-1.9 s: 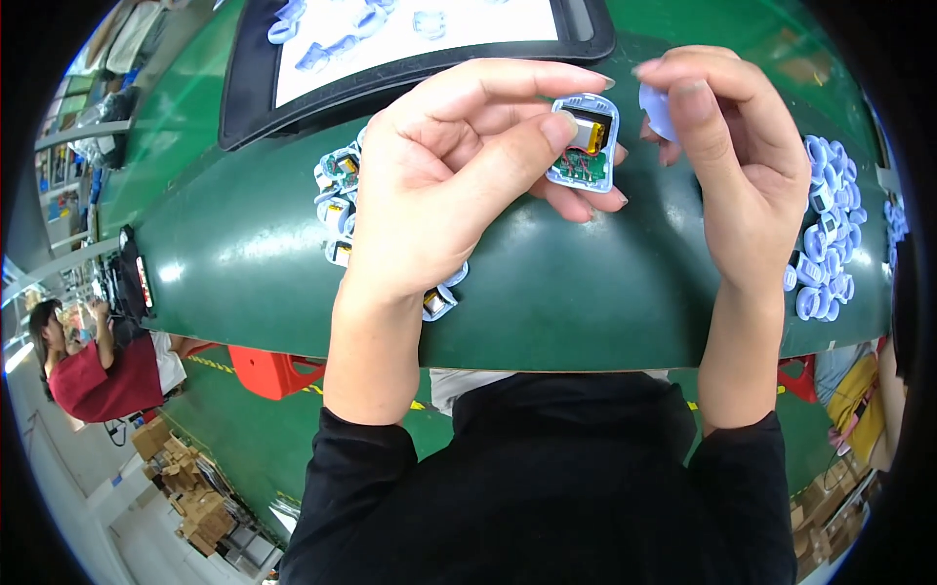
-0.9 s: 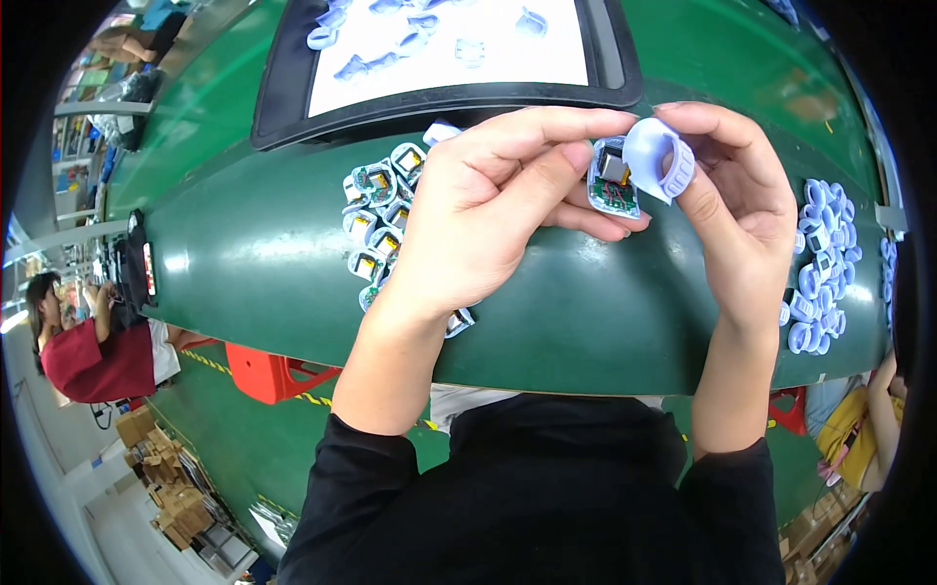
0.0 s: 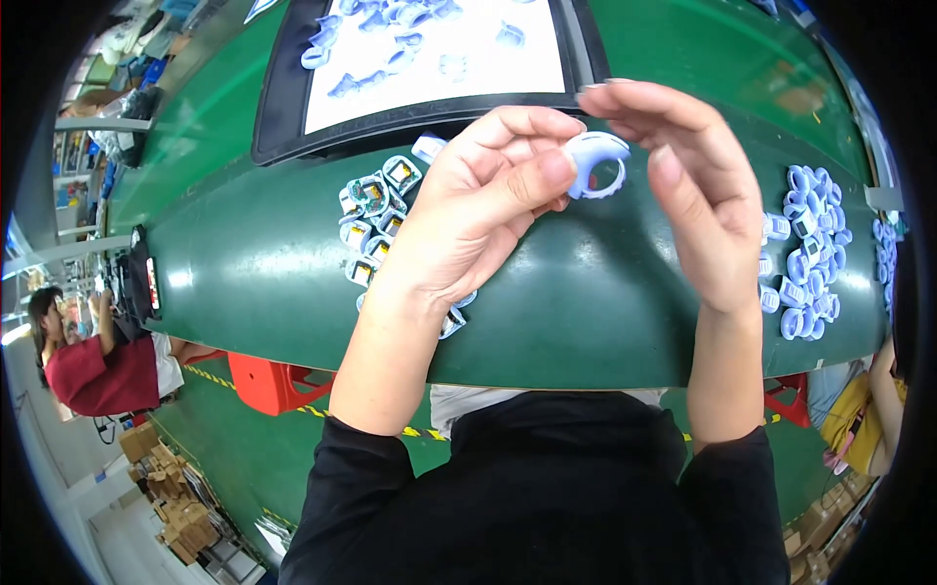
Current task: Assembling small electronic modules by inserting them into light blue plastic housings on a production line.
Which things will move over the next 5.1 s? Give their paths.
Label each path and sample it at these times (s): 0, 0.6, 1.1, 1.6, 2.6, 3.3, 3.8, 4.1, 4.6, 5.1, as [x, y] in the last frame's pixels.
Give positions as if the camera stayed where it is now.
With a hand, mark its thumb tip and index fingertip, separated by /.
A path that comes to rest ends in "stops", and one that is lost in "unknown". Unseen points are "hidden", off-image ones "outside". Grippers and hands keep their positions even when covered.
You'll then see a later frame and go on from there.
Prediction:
light blue housing with circuit board and battery: [589, 152] [629, 182] [623, 179] [622, 160] [625, 159] [610, 176] [630, 185] [633, 190] [658, 190] [714, 243]
light blue ring-shaped plastic cover: [596, 164] [634, 180] [626, 184] [626, 166] [626, 165] [610, 176] [630, 185] [633, 190] [658, 190] [714, 243]
left hand: [558, 157]/[574, 125] [581, 200]/[571, 158] [580, 181]/[598, 153] [560, 159]/[597, 156] [575, 165]/[605, 144] [603, 209]/[581, 175] [603, 216]/[586, 187] [594, 201]/[589, 188] [515, 124]/[512, 105] [389, 286]/[323, 243]
right hand: [643, 163]/[616, 91] [617, 179]/[583, 170] [638, 156]/[587, 110] [641, 159]/[588, 104] [641, 154]/[581, 131] [660, 154]/[598, 141] [674, 159]/[615, 148] [670, 158]/[612, 153] [640, 185]/[653, 182] [603, 181]/[592, 154]

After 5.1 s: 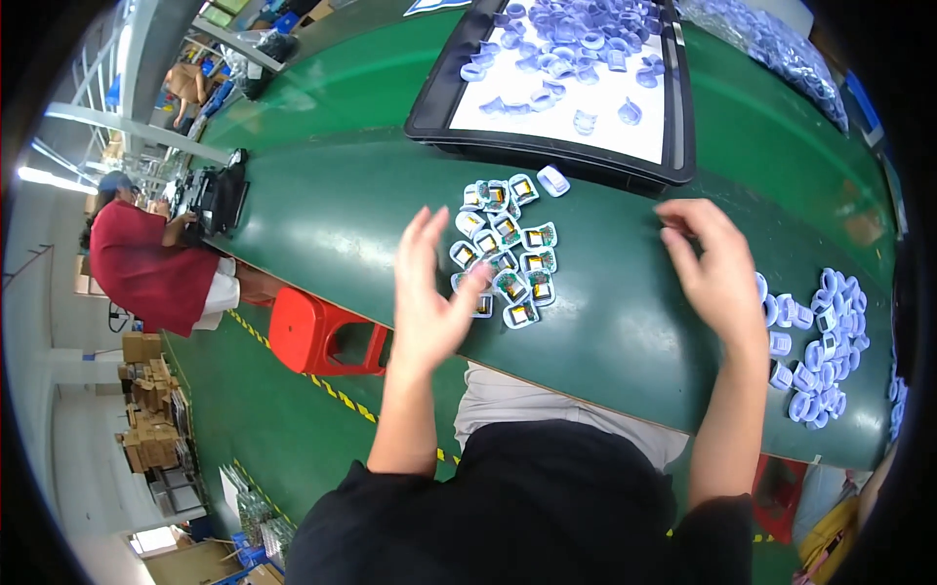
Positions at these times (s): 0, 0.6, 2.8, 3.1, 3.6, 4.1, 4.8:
light blue ring-shaped plastic cover: [553, 180] [556, 181] [731, 224] [725, 230] [705, 230] [699, 223] [699, 236]
left hand: [483, 270]/[440, 216] [527, 275]/[483, 222] [674, 216]/[693, 204] [672, 221]/[695, 208] [673, 221]/[699, 203] [681, 212]/[703, 197] [679, 216]/[690, 207]
right hand: [673, 240]/[670, 216] [583, 217]/[561, 187] [756, 216]/[736, 197] [751, 226]/[733, 208] [716, 237]/[720, 211] [718, 236]/[717, 207] [722, 233]/[718, 187]

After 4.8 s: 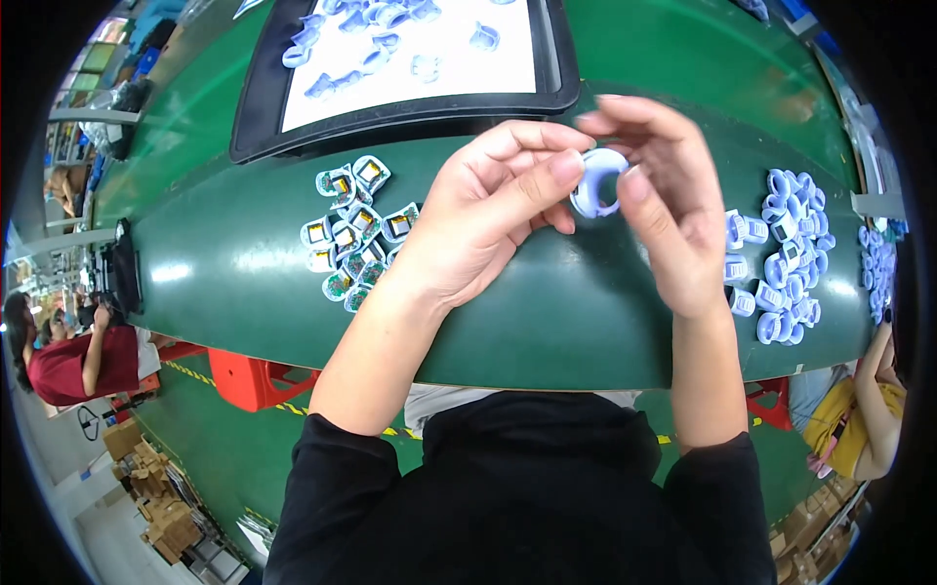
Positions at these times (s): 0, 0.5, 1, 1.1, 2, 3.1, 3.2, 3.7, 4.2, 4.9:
light blue ring-shaped plastic cover: [599, 183] [610, 185] [612, 180] [608, 178] [605, 164] [594, 171] [582, 169] hidden hidden hidden
light blue housing with circuit board and battery: [591, 181] [594, 185] [599, 181] [600, 174] [605, 158] [591, 167] [580, 164] hidden hidden hidden
left hand: [565, 159]/[581, 140] [582, 198]/[583, 158] [580, 202]/[586, 163] [577, 195]/[590, 159] [567, 172]/[593, 173] [569, 172]/[598, 171] [559, 166]/[594, 175] [591, 209]/[592, 197] [625, 220]/[624, 207] [637, 223]/[642, 205]
right hand: [632, 169]/[616, 107] [619, 177]/[589, 161] [615, 176]/[585, 153] [623, 167]/[584, 138] [620, 159]/[606, 113] [605, 158]/[575, 138] [594, 161]/[571, 137] [608, 156]/[615, 152] [721, 223]/[729, 198] [441, 70]/outside

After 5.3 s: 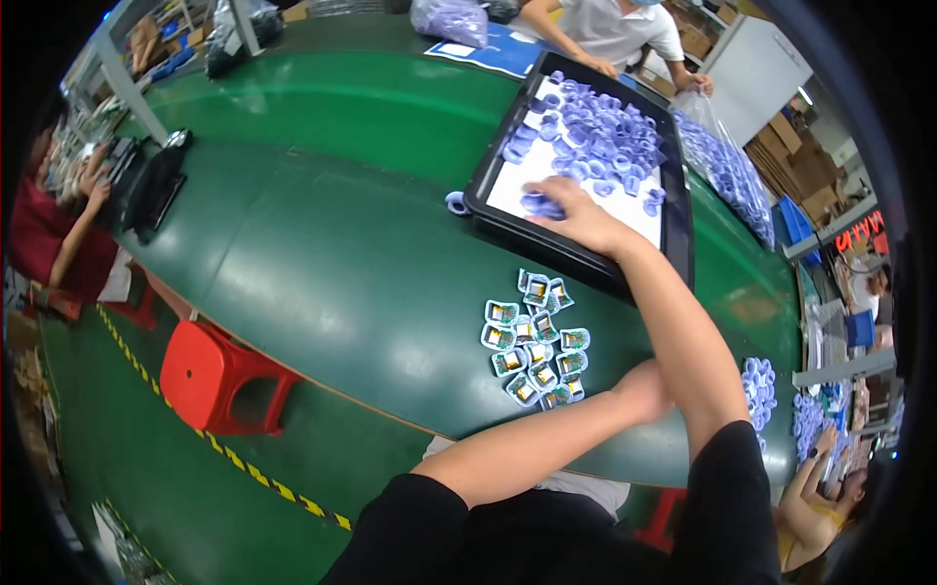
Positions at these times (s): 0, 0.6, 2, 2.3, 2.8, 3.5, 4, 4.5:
handful of light blue plastic covers: [542, 206] [618, 239] [673, 368] [683, 371] [682, 365] [674, 373] [670, 363] [665, 353]
handful of light blue plastic covers: hidden hidden hidden [642, 180] [602, 163] [594, 168] [621, 169] [706, 310]
left hand: [677, 389]/[683, 381] [678, 374]/[682, 361] [670, 386]/[686, 316] [683, 387]/[692, 343] [670, 385]/[688, 366] [672, 387]/[687, 358] [665, 379]/[687, 359] [658, 366]/[670, 339]
right hand: [535, 220]/[541, 181] [598, 249]/[599, 239] [686, 372]/[686, 337] [628, 223]/[650, 162] [591, 171]/[602, 148] [585, 182]/[592, 167] [608, 175]/[613, 165] [704, 314]/[707, 306]

